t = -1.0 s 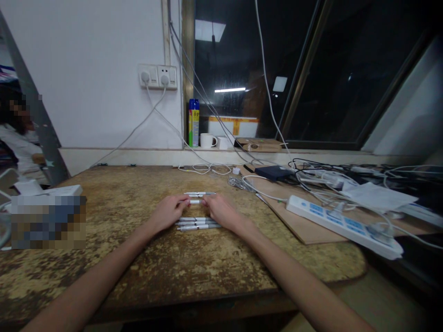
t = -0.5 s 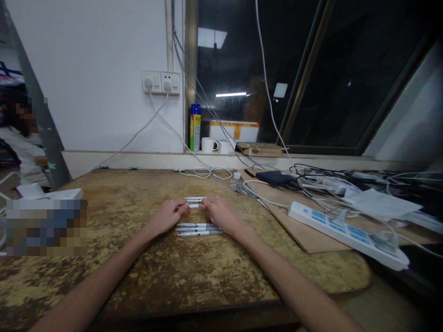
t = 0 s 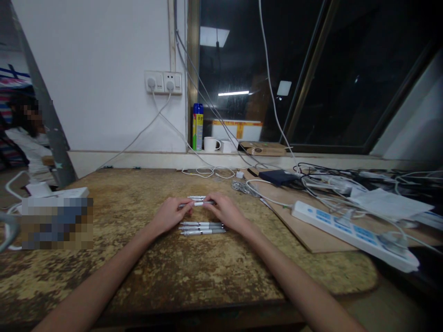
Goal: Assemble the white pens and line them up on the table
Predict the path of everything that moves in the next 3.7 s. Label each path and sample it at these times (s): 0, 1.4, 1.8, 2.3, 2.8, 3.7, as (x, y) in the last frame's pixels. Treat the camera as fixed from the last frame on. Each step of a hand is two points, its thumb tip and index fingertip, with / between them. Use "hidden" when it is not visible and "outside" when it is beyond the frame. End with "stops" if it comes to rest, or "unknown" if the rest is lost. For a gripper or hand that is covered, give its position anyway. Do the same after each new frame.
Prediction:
white pen: (198, 204) (198, 203) (198, 202) (195, 199) (187, 197) (186, 196)
gray pen grip section: hidden (211, 202) (213, 199) (215, 195) (219, 190) (217, 199)
left hand: (195, 203)/(194, 213) (195, 203)/(193, 213) (195, 203)/(193, 213) (193, 199)/(196, 206) (192, 197)/(195, 194) (191, 197)/(194, 194)
right hand: (203, 205)/(204, 206) (204, 205)/(204, 202) (205, 202)/(205, 203) (211, 199)/(209, 195) (217, 191)/(214, 188) (214, 189)/(210, 198)

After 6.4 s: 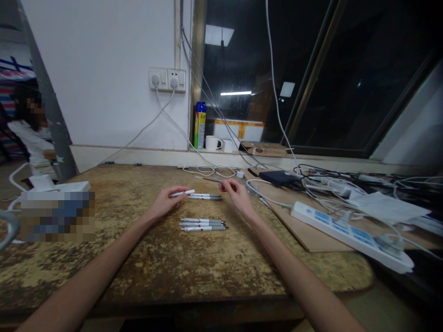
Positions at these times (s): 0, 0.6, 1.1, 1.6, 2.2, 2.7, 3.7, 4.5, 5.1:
white pen: (184, 193) (185, 191) (186, 191) (189, 195) (192, 196) (186, 192) (195, 196) stops
thin pen refill: (213, 182) (215, 185) (213, 187) (205, 193) (203, 191) (202, 190) hidden hidden hidden
left hand: (189, 195)/(192, 191) (189, 194)/(192, 189) (189, 194)/(193, 189) (192, 198)/(195, 194) (193, 199)/(196, 195) (191, 194)/(193, 191) (193, 196)/(197, 197) (195, 200)/(198, 196) (196, 201)/(199, 196)
right hand: (222, 181)/(220, 187) (227, 178)/(223, 194) (224, 180)/(221, 195) (211, 193)/(210, 193) (211, 193)/(210, 195) (221, 187)/(218, 185) (207, 196)/(206, 193) (207, 195)/(204, 194) (208, 193)/(204, 197)

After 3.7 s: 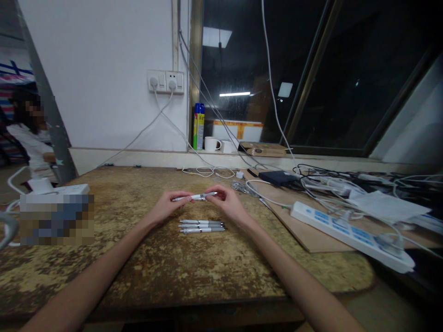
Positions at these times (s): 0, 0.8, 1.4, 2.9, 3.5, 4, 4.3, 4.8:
white pen: (194, 197) (194, 199) (194, 199) (192, 198) (195, 210) (225, 194) (224, 194) (228, 190)
left hand: (192, 198)/(196, 198) (194, 202)/(197, 197) (195, 203)/(198, 198) (192, 193)/(195, 196) (202, 203)/(199, 214) (194, 195)/(198, 206) stops
right hand: (206, 198)/(205, 194) (206, 197)/(203, 196) (207, 195)/(203, 199) (200, 201)/(197, 200) (201, 192)/(199, 196) (234, 170)/(227, 179) (234, 173)/(230, 179) (240, 172)/(234, 174)

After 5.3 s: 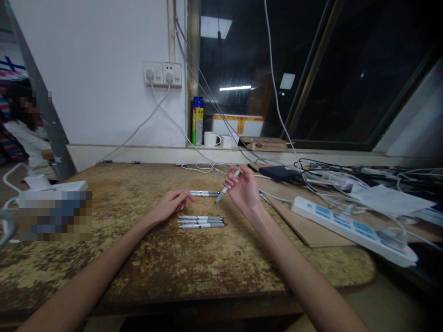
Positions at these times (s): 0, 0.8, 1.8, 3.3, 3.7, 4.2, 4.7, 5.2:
white pen: (228, 185) (228, 186) (215, 187) (198, 214) stops
left hand: (190, 192)/(194, 203) (191, 193)/(195, 205) (193, 193)/(197, 190) (188, 214)/(189, 215) (188, 211)/(189, 214) (183, 199)/(185, 195) (184, 201)/(188, 196) (189, 200)/(191, 193)
right hand: (240, 167)/(234, 169) (242, 165)/(238, 168) (209, 186)/(209, 181) (209, 214)/(209, 215) (212, 205)/(212, 208) (227, 195)/(225, 194) (221, 197)/(220, 197) (213, 196)/(212, 198)

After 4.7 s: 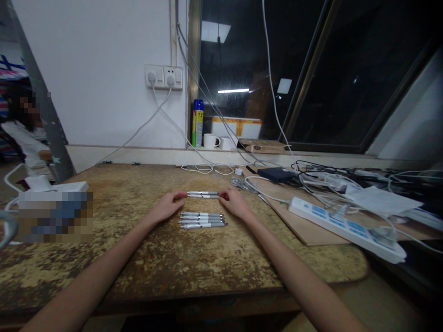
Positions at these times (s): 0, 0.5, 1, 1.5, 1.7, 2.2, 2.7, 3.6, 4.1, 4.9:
white pen: (203, 196) (197, 194) (199, 197) (202, 199) (202, 199) (199, 197) (199, 197) (200, 197) (198, 194) (188, 190)
gray pen grip section: hidden hidden hidden hidden hidden hidden (210, 197) (212, 195) (213, 193) (219, 184)
left hand: (185, 202)/(189, 196) (190, 200)/(192, 194) (195, 200)/(198, 198) (196, 201)/(196, 202) (195, 201)/(196, 202) (192, 197)/(195, 197) (193, 198)/(197, 198) (195, 198)/(199, 197) (194, 197)/(198, 196) (190, 192)/(192, 190)
right hand: (221, 198)/(220, 198) (213, 197)/(212, 198) (210, 201)/(208, 201) (214, 203)/(210, 202) (216, 202)/(210, 201) (206, 198)/(205, 202) (205, 199)/(205, 199) (205, 195)/(204, 201) (206, 195)/(204, 193) (217, 184)/(214, 182)

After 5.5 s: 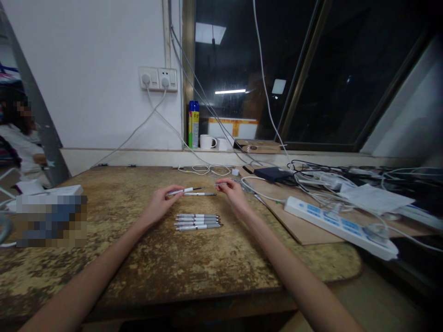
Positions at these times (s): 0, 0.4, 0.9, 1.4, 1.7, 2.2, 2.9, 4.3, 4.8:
thin pen refill: (197, 188) (201, 193) (205, 183) (204, 179) (203, 178) (202, 181) (204, 181) (210, 181) (210, 181)
gray pen grip section: (219, 186) (207, 198) (217, 189) hidden hidden hidden hidden (221, 189) (223, 190)
right hand: (219, 183)/(216, 183) (205, 189)/(203, 198) (217, 178)/(215, 187) (218, 179)/(215, 180) (215, 180)/(213, 179) (215, 180)/(213, 180) (216, 180)/(213, 180) (223, 173)/(218, 188) (223, 173)/(220, 190)

